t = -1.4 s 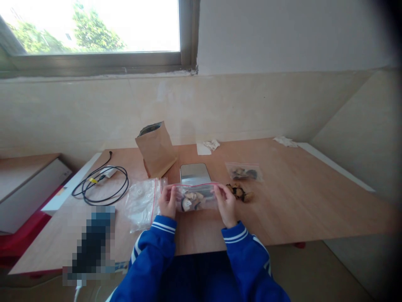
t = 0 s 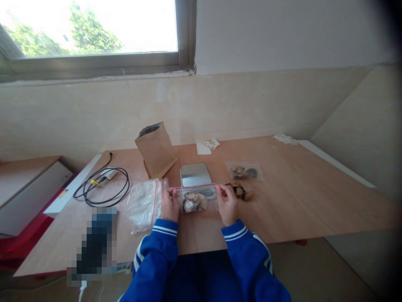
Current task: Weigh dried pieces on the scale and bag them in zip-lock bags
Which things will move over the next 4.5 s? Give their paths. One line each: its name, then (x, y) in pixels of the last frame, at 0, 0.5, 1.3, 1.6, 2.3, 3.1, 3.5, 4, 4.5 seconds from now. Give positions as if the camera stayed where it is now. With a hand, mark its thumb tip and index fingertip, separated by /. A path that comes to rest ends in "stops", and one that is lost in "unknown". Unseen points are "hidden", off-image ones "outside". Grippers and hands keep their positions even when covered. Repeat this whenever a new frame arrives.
left hand: (176, 190)/(176, 191) (179, 191)/(179, 190) (178, 192)/(177, 191) (181, 192)/(180, 189) (183, 194)/(181, 194) (184, 194)/(183, 193) (183, 195)/(182, 193) (188, 197)/(186, 196) (188, 197)/(187, 197)
right hand: (219, 189)/(216, 187) (220, 189)/(216, 187) (219, 190)/(216, 188) (215, 192)/(215, 190) (218, 191)/(218, 189) (211, 192)/(210, 191) (212, 192)/(210, 191) (210, 194)/(210, 188) (208, 194)/(207, 193)

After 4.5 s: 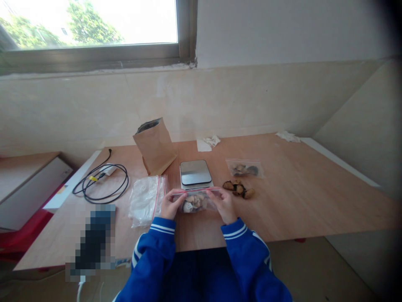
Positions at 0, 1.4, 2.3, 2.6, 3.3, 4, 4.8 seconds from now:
right hand: (207, 192)/(206, 191) (205, 194)/(204, 193) (206, 194)/(206, 192) (205, 194)/(205, 193) (202, 197)/(202, 194) (201, 197)/(200, 198) (198, 198)/(199, 197)

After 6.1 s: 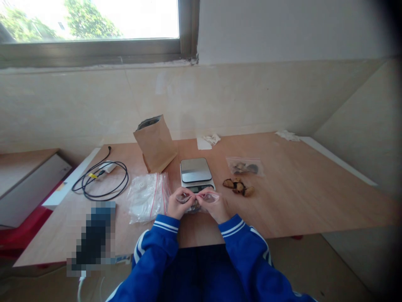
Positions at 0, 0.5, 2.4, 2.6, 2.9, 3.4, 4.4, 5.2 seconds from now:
filled clear zip-lock bag: (195, 205) (194, 204) hidden hidden (245, 168) stops
bunch of brown dried pieces: (238, 187) (238, 187) (238, 187) (238, 187) (238, 187) (239, 186) (198, 167) (194, 167)
left hand: (195, 197)/(193, 197) (191, 194)/(188, 199) (176, 185)/(189, 194) stops

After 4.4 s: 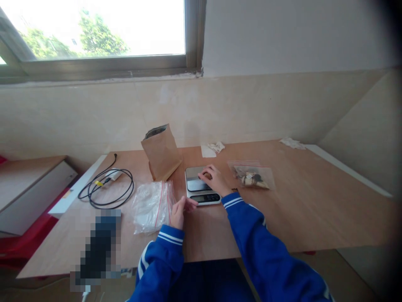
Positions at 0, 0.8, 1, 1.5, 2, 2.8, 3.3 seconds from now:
brown paper pouch: (161, 153) (161, 153) (161, 153) (161, 152) (166, 155) (170, 157) (179, 163)
single dark dried piece: hidden hidden hidden (232, 191) (231, 184) (204, 174) hidden
left hand: (185, 196)/(196, 205) (184, 196)/(195, 204) (177, 191)/(182, 188) (166, 171)/(144, 164) (165, 175)/(155, 167) (165, 176)/(160, 171) (164, 176)/(161, 170)
right hand: (201, 175)/(201, 175) (228, 186)/(223, 179) (229, 187)/(227, 180) (229, 189)/(227, 180) (228, 186)/(226, 180) (203, 175)/(196, 167) (192, 174)/(183, 174)

